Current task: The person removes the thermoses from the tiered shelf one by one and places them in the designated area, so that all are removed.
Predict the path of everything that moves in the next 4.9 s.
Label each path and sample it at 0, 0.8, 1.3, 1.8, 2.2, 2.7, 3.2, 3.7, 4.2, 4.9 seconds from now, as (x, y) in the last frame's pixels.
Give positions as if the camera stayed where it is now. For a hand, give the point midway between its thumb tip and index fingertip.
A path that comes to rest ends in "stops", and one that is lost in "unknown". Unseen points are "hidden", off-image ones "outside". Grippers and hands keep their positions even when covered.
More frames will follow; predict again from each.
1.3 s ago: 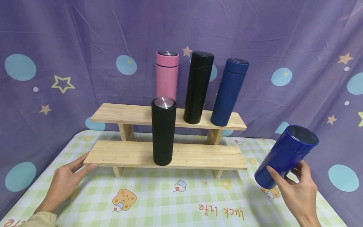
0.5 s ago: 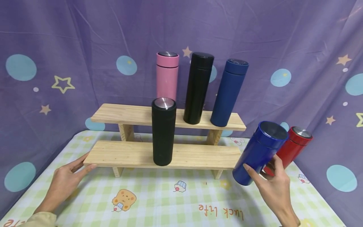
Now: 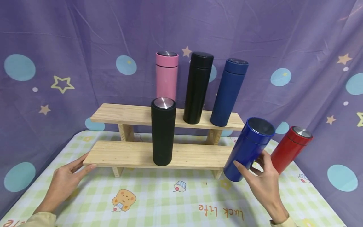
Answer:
glossy royal blue thermos: (248, 150) (234, 145) (226, 144) (218, 141) (212, 140) (206, 137) (203, 136) stops
right hand: (241, 156) (226, 151) (219, 149) (210, 147) (205, 144) (199, 141) (196, 139) (195, 138) (196, 138) (202, 142)

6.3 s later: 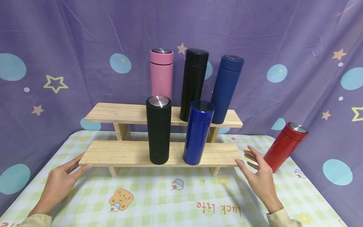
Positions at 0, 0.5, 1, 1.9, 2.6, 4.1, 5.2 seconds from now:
right hand: (238, 154) (248, 156) (259, 159) (274, 160) (282, 157) (279, 148) (280, 149)

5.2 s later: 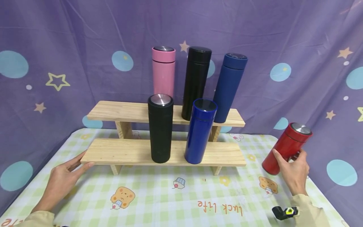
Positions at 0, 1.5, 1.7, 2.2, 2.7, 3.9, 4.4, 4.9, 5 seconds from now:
red thermos with silver lid: (286, 148) (285, 145) (284, 145) (282, 142) (278, 139) (254, 136) (246, 134) (239, 134) (238, 134)
right hand: (282, 149) (278, 147) (277, 146) (275, 145) (270, 142) (247, 139) (238, 137) (232, 135) (231, 135)

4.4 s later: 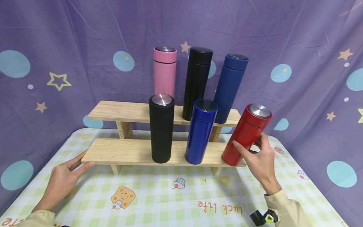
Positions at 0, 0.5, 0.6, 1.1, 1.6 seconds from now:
red thermos with silver lid: (246, 135) (240, 134) (238, 134) (233, 133) (233, 133)
right hand: (239, 138) (233, 136) (232, 136) (227, 135) (226, 135)

